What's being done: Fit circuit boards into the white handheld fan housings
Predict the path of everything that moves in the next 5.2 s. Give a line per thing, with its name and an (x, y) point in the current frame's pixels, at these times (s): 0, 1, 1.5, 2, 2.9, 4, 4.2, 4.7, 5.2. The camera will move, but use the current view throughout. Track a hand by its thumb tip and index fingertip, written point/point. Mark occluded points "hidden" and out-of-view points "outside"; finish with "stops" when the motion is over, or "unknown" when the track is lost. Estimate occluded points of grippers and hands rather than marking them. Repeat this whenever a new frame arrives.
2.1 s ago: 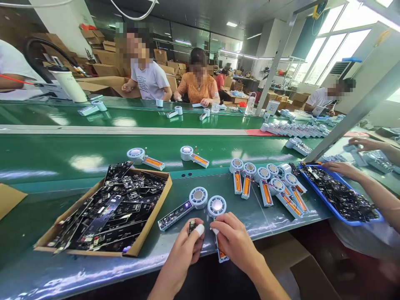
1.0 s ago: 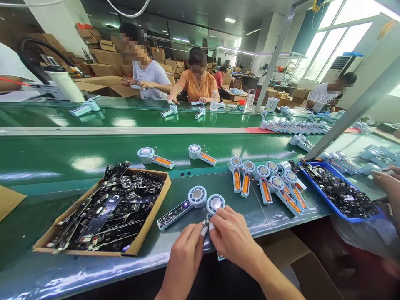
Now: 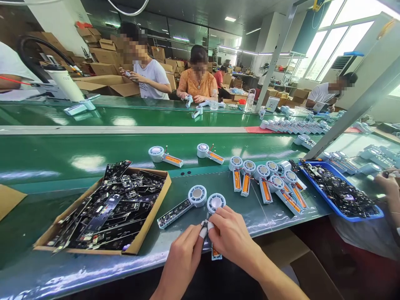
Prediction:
white fan housing with orange battery: (216, 218) (216, 221) (214, 225) (215, 224) (214, 223) (211, 225) stops
left hand: (202, 232)/(207, 239) (200, 229)/(208, 232) (205, 227)/(211, 236) (206, 227)/(211, 234) (196, 236)/(202, 228) (201, 225)/(205, 229) (202, 226)/(206, 228) (199, 235)/(205, 222) (197, 231)/(207, 224)
right hand: (214, 225)/(214, 235) (213, 222)/(211, 229) (208, 227)/(210, 230) (209, 228)/(208, 227) (222, 214)/(219, 217) (210, 229)/(200, 227) (211, 223)/(203, 227) (212, 219)/(206, 226) (209, 222)/(203, 226)

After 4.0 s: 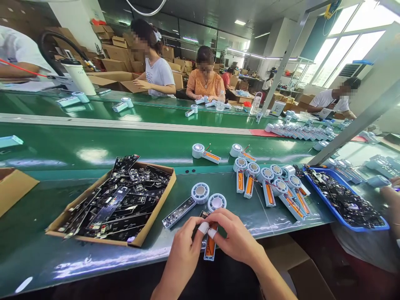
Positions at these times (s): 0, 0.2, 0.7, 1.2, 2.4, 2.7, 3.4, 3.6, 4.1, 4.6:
black circuit board: (202, 223) (204, 227) (205, 223) (203, 223) (202, 223) (200, 231) (205, 223) (203, 222) (217, 234) (233, 249)
left hand: (205, 223)/(208, 227) (206, 224)/(208, 227) (202, 232)/(209, 220) (201, 228)/(210, 222) (195, 229)/(205, 211) (200, 231)/(207, 220) (200, 233)/(208, 220) (200, 229)/(211, 221) (205, 232)/(218, 217) (225, 232)/(225, 229)
right hand: (213, 228)/(204, 224) (214, 221)/(206, 225) (216, 218)/(209, 224) (212, 220)/(206, 223) (213, 218)/(208, 219) (216, 221)/(208, 223) (215, 221)/(206, 226) (213, 219)/(206, 219) (214, 220)/(211, 218) (225, 232)/(225, 231)

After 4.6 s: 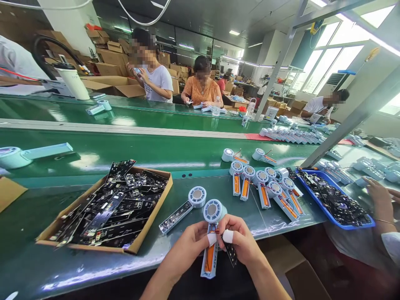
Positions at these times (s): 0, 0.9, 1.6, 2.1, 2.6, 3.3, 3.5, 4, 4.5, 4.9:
white fan housing with orange battery: (211, 233) (202, 217) (208, 230) (203, 226) (199, 214) (203, 214) (205, 213) (204, 215) (205, 219) (205, 225)
black circuit board: (230, 252) (218, 223) (215, 232) (217, 234) (204, 229) (211, 229) (215, 229) (214, 230) (220, 236) (216, 233)
left hand: (222, 235)/(222, 232) (205, 220)/(198, 215) (210, 229)/(206, 218) (200, 222)/(200, 215) (199, 221)/(198, 213) (198, 220)/(200, 212) (205, 224)/(202, 212) (210, 222)/(200, 211) (210, 224)/(204, 220) (207, 220)/(206, 214)
right hand: (222, 235)/(222, 235) (225, 222)/(223, 232) (216, 226)/(220, 251) (217, 243)/(214, 223) (212, 246)/(207, 215) (218, 241)/(209, 216) (223, 244)/(212, 220) (223, 241)/(212, 219) (226, 250)/(217, 229) (226, 247)/(216, 228)

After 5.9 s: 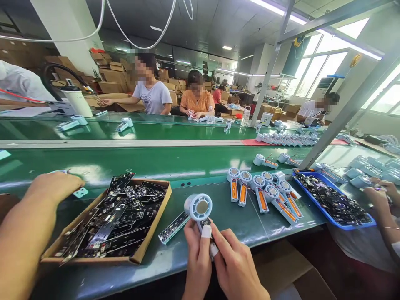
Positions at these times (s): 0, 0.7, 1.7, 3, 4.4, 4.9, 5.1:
white fan housing with orange battery: (201, 221) (202, 224) (201, 220) (211, 202) (212, 157) stops
black circuit board: (208, 231) (212, 237) (210, 238) (215, 208) hidden (220, 162) (220, 162)
white fan housing with black board: (178, 223) (178, 223) (178, 223) (198, 214) (213, 163) stops
white fan housing with orange battery: (234, 183) (234, 183) (234, 183) (234, 183) (218, 199) (215, 205) (213, 206)
white fan housing with orange battery: (244, 187) (244, 187) (244, 187) (244, 187) (229, 200) stops
left hand: (205, 224)/(201, 219) (198, 224)/(204, 221) (200, 221)/(201, 216) (193, 218)/(193, 224) (215, 170)/(216, 170) unknown
right hand: (218, 245)/(207, 221) (223, 249)/(216, 226) (213, 251)/(207, 219) (202, 226)/(209, 209) (224, 211)/(229, 206) (219, 220)/(225, 209) (220, 221)/(223, 210)

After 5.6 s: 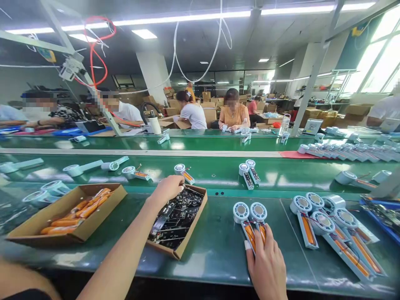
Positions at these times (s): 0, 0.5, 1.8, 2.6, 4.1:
white fan housing with orange battery: (245, 223) (244, 230) (237, 253) (237, 250) (238, 254)
black circuit board: hidden (178, 199) (220, 251) (217, 252) (222, 255)
left hand: (187, 186)/(186, 182) (186, 197)/(176, 195) (230, 251)/(232, 255) (224, 254)/(225, 266) (220, 256)/(223, 274)
right hand: (253, 243)/(254, 231) (258, 255)/(250, 236) (238, 253)/(229, 248) (234, 251)/(228, 256) (232, 252)/(229, 261)

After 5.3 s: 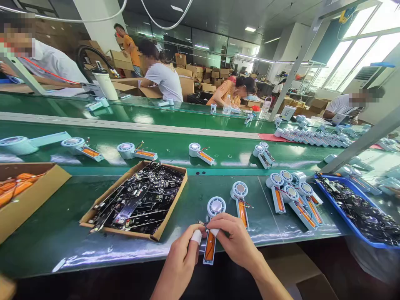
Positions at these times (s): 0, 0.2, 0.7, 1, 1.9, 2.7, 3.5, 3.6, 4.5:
black circuit board: (200, 227) (200, 226) (199, 229) (198, 228) (191, 235) (199, 231) (196, 230) (197, 229) (199, 230)
left hand: (198, 233)/(207, 231) (204, 232)/(209, 233) (204, 232)/(209, 233) (201, 235)/(206, 230) (199, 232)/(205, 225) (200, 234)/(206, 221) (195, 239)/(209, 241) (198, 239)/(211, 241) (200, 233)/(201, 226)
right hand: (213, 228)/(203, 232) (213, 230)/(202, 230) (213, 229)/(202, 230) (213, 229)/(206, 231) (210, 225)/(202, 226) (221, 240)/(205, 243) (210, 226)/(199, 226) (210, 231)/(196, 230) (211, 224)/(205, 229)

